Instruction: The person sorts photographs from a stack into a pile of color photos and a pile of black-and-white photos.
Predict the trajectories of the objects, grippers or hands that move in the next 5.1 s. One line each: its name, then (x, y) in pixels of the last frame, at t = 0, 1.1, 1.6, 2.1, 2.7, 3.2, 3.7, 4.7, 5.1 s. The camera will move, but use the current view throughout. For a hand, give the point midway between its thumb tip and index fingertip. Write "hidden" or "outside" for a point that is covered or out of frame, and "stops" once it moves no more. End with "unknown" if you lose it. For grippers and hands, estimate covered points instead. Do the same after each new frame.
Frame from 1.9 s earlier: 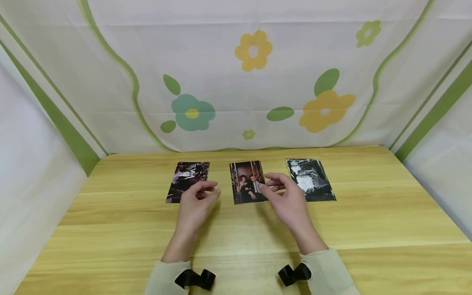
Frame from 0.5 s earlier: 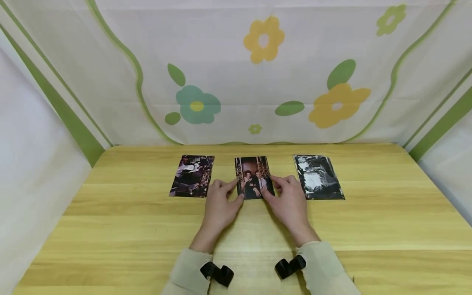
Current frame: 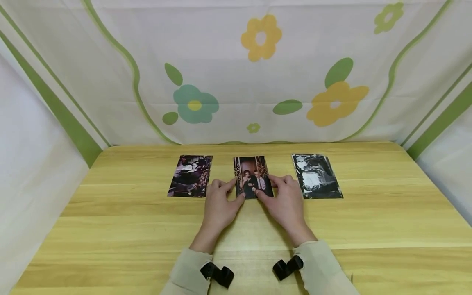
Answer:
color photo of two seated people: (252, 177) (252, 177) (252, 177) (251, 177) (251, 176) (250, 168) (249, 167) (246, 168) (217, 169)
left hand: (240, 187) (238, 185) (237, 183) (236, 183) (235, 182) (231, 174) (229, 171) (225, 174) (195, 175)
right hand: (264, 184) (263, 185) (263, 185) (262, 186) (263, 184) (265, 175) (264, 175) (261, 175) (233, 179)

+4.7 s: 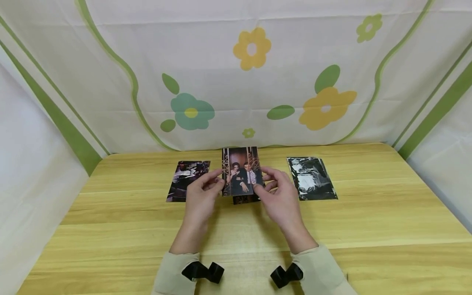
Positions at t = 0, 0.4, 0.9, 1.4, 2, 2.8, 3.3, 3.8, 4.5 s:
color photo of two seated people: (242, 171) (212, 172) (178, 176) (185, 179) stops
left hand: (222, 177) (193, 180) (162, 184) (167, 186) (173, 181) (219, 188) (222, 191) (228, 197) (234, 195)
right hand: (257, 178) (230, 182) (198, 184) (198, 188) (207, 196) (278, 185) (276, 187) (270, 188) (265, 192)

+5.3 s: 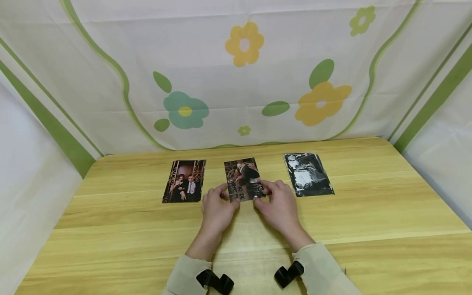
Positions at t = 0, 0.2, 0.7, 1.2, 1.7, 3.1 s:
color photo of a dark-clothed figure with brown patterns: (244, 179) (237, 182) (239, 183) (241, 183) (241, 184) (202, 175)
left hand: (233, 194) (234, 195) (230, 191) (228, 190) (225, 189) (182, 178)
right hand: (258, 192) (255, 194) (250, 191) (251, 193) (253, 191) (217, 183)

